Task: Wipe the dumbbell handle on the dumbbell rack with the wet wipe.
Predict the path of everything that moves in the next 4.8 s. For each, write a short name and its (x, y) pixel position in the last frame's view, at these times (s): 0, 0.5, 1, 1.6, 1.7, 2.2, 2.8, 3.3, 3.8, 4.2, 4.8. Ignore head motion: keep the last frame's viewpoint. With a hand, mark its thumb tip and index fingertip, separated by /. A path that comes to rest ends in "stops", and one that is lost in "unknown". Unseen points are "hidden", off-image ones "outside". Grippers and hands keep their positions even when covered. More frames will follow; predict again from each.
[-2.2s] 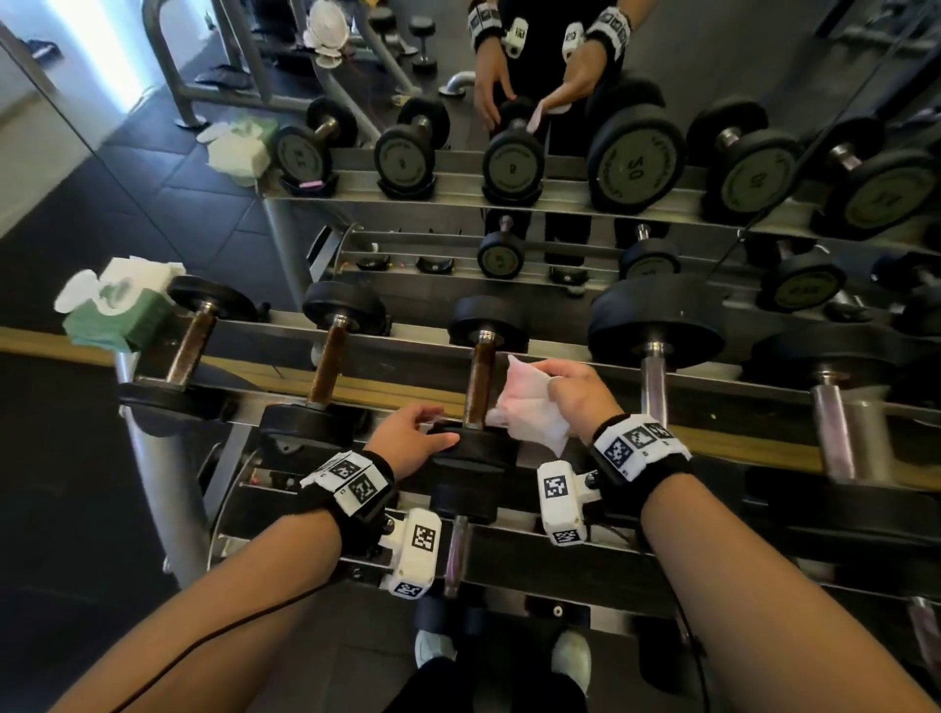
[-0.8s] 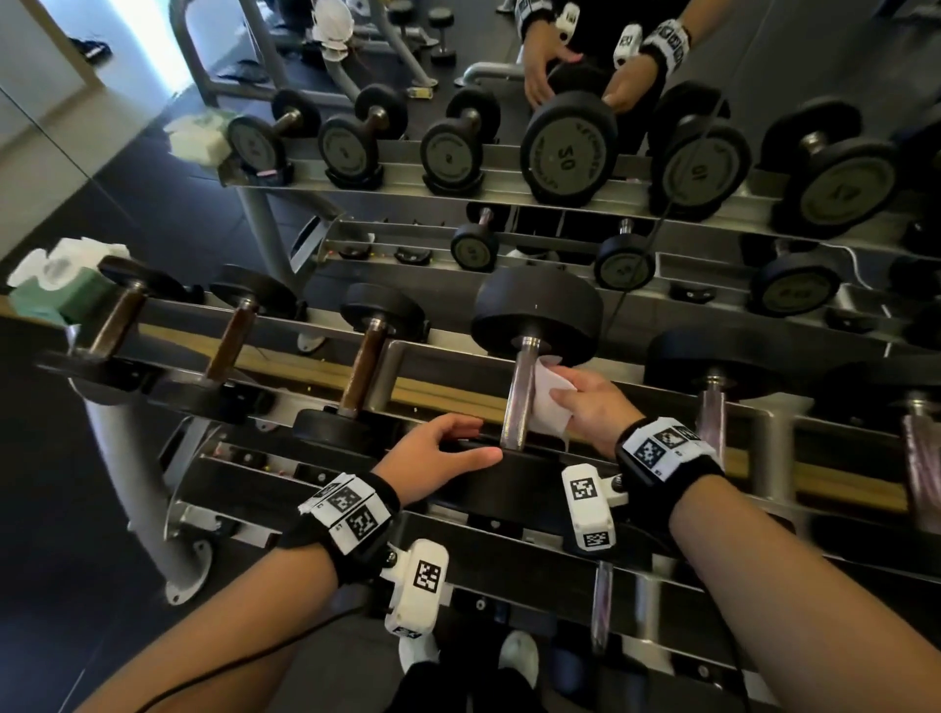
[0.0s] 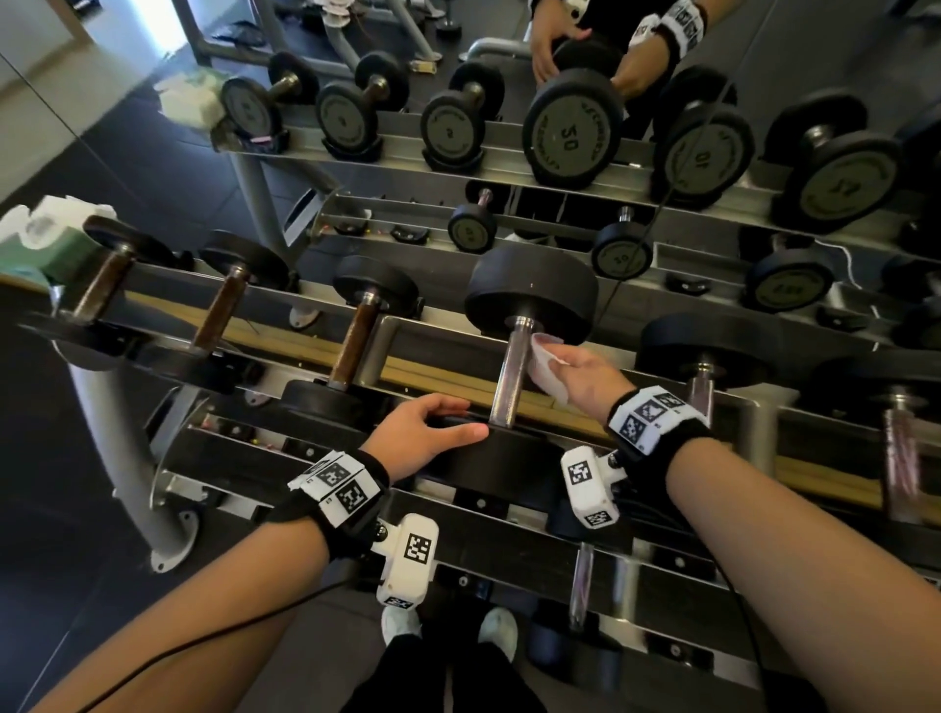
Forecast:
white wet wipe with pink stain: (545, 368) (553, 410) (537, 389) (532, 389) (534, 398) (532, 403) (538, 394) (543, 378) (545, 354) (491, 369) (496, 343)
left hand: (484, 434)/(473, 405) (484, 434)/(475, 408) (483, 431)/(473, 407) (490, 429)/(474, 397) (487, 428)/(475, 400) (486, 424)/(475, 389) (489, 424)/(486, 391) (486, 426)/(481, 392) (489, 423)/(472, 393) stops
right hand: (548, 363)/(534, 350) (559, 393)/(541, 383) (547, 387)/(528, 363) (538, 389)/(518, 362) (545, 401)/(519, 374) (545, 403)/(519, 386) (549, 390)/(526, 368) (547, 387)/(518, 362) (544, 345)/(513, 342) (517, 387)/(484, 379) (552, 361)/(490, 360)

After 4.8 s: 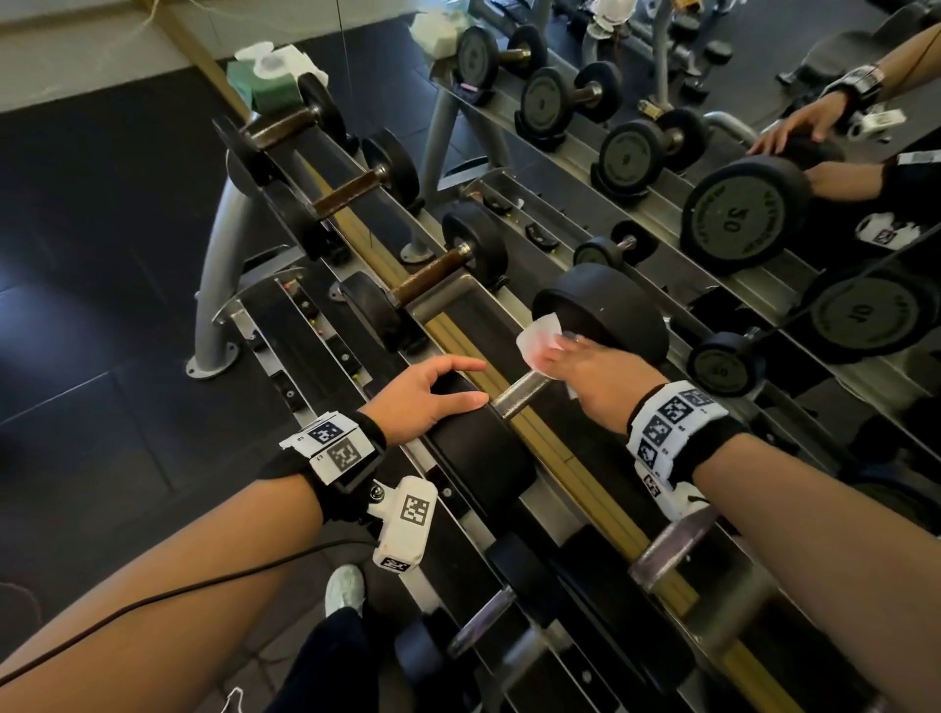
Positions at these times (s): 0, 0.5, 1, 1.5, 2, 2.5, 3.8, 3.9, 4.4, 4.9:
white wet wipe with pink stain: (540, 343) (540, 342) (510, 375) (510, 370) (531, 325) (531, 365) (572, 347) (560, 356) (561, 351) (545, 345)
right hand: (578, 389)/(525, 354) (555, 401)/(530, 358) (529, 405)/(503, 385) (544, 389)/(507, 371) (551, 290)/(532, 281) (522, 395)/(510, 368) (509, 391)/(509, 389) (503, 399)/(495, 398) (500, 393)/(506, 399) (517, 393)/(512, 394)

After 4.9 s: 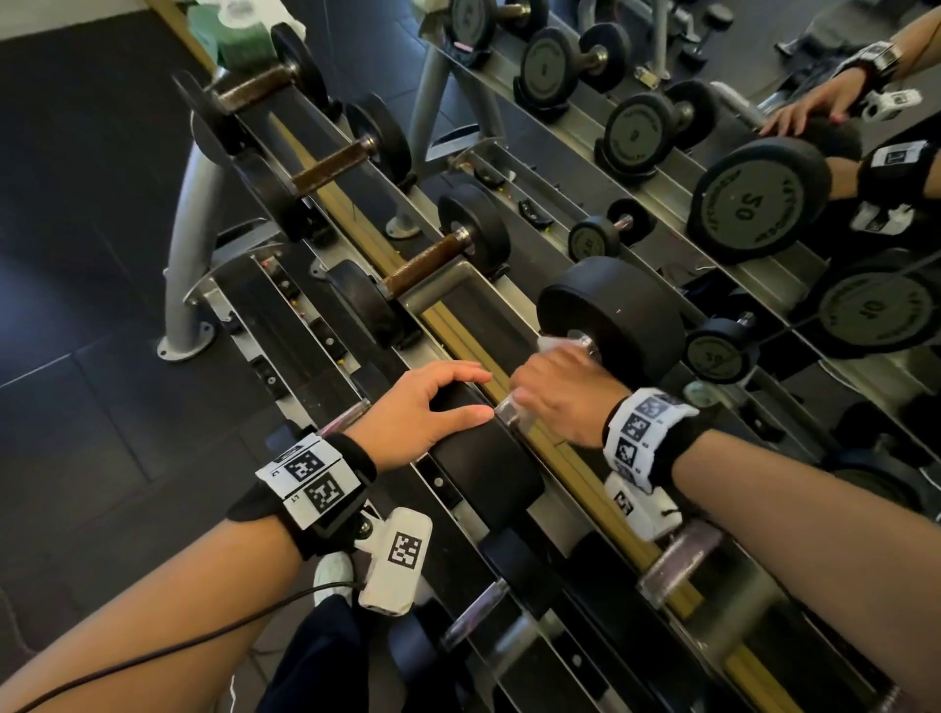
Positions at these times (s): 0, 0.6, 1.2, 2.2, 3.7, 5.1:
white wet wipe with pink stain: (553, 347) (544, 373) (553, 355) (539, 375) (565, 420) (602, 472)
right hand: (524, 401)/(515, 398) (539, 399)/(518, 356) (520, 432)/(500, 404) (535, 420)/(535, 402) (588, 400)/(572, 393) (621, 470)/(592, 433)

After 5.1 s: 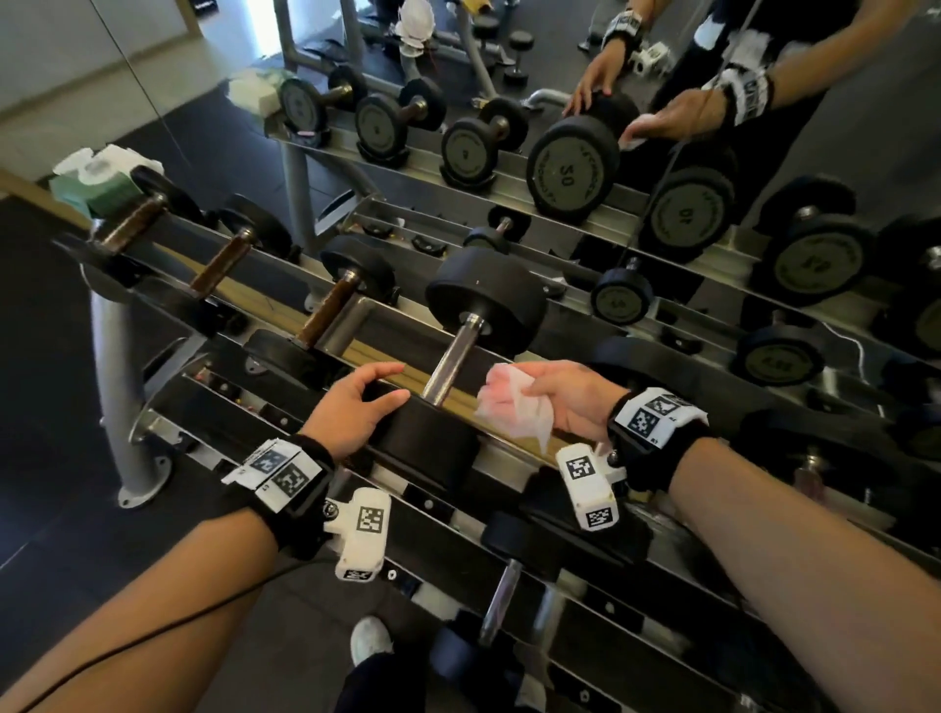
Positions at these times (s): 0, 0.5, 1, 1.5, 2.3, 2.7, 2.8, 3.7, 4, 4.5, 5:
white wet wipe with pink stain: (513, 406) (628, 387) (607, 462) (610, 430) (621, 422) (622, 426) (624, 423) (606, 458) (622, 423) (607, 461) (601, 432)
left hand: (404, 391)/(407, 365) (576, 473)/(554, 431) (590, 502)/(564, 464) (598, 507)/(567, 469) (592, 505)/(566, 466) (591, 506)/(566, 466) (595, 507)/(568, 467) (598, 505)/(566, 466) (595, 505)/(564, 464) (598, 505)/(565, 464) (609, 505)/(572, 467)
right hand: (525, 397)/(496, 380) (650, 376)/(631, 373) (618, 479)/(583, 463) (641, 495)/(581, 452) (668, 459)/(605, 405) (675, 467)/(607, 411) (675, 472)/(617, 409) (640, 498)/(577, 465) (637, 509)/(583, 478) (630, 493)/(577, 471) (619, 474)/(575, 473)

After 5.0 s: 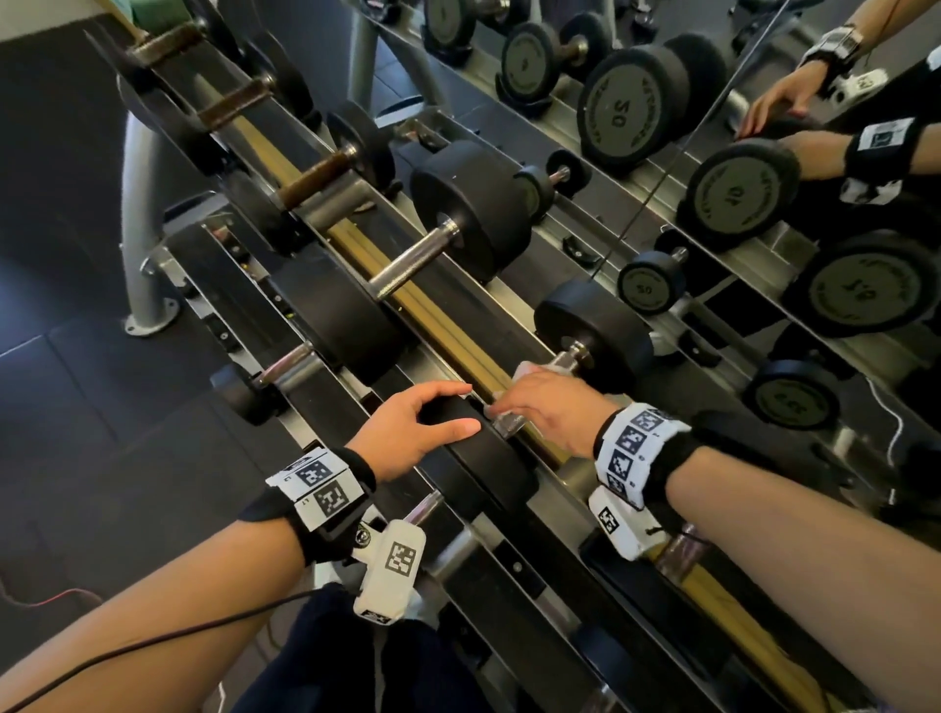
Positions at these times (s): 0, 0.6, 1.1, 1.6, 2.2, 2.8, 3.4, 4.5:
white wet wipe with pink stain: (529, 375) (578, 438) (561, 431) (570, 427) (537, 424) (556, 404) (544, 428) (530, 423)
right hand: (530, 421)/(488, 406) (592, 404)/(570, 406) (577, 431)/(589, 400) (593, 418)/(599, 393) (532, 443)/(548, 383) (567, 379)/(561, 359) (551, 414)/(551, 392) (530, 436)/(511, 405)

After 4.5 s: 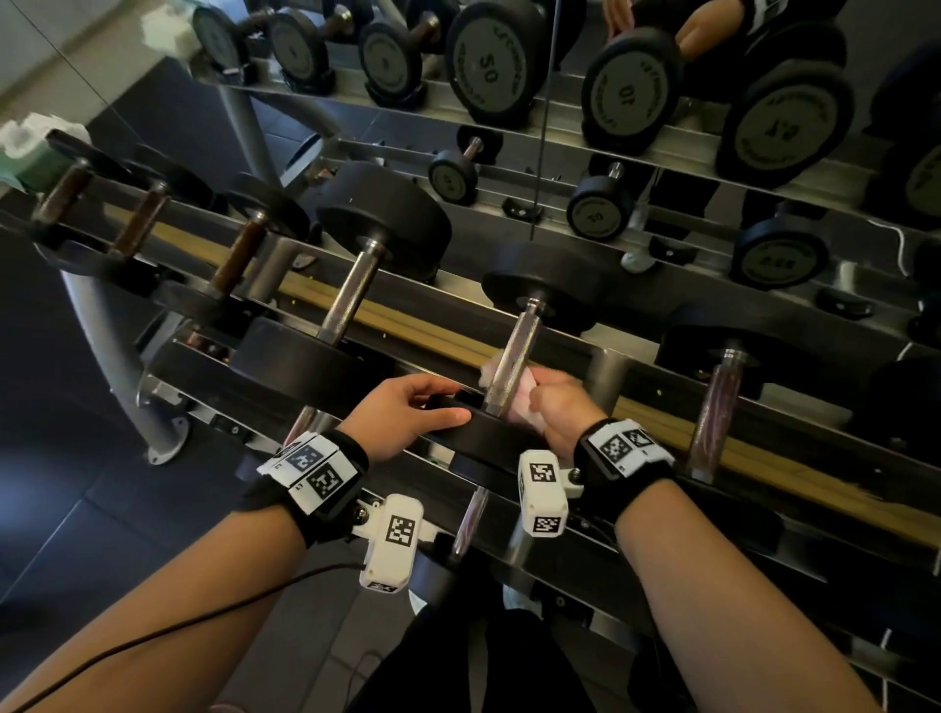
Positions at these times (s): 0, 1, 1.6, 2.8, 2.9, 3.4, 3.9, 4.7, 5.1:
white wet wipe with pink stain: (515, 391) (528, 382) (526, 377) (537, 327) (530, 347) (531, 336) (561, 414) (711, 448) (807, 482)
left hand: (464, 418)/(465, 389) (463, 421)/(463, 391) (465, 420)/(463, 391) (464, 414)/(461, 391) (463, 414)/(460, 391) (466, 415)/(458, 391) (478, 394)/(485, 344) (688, 416)/(662, 404) (767, 431)/(752, 370)
right hand: (520, 402)/(490, 382) (536, 355)/(515, 346) (519, 358)/(504, 353) (532, 364)/(518, 333) (520, 374)/(503, 362) (526, 369)/(509, 344) (601, 416)/(558, 379) (793, 424)/(766, 449) (902, 523)/outside

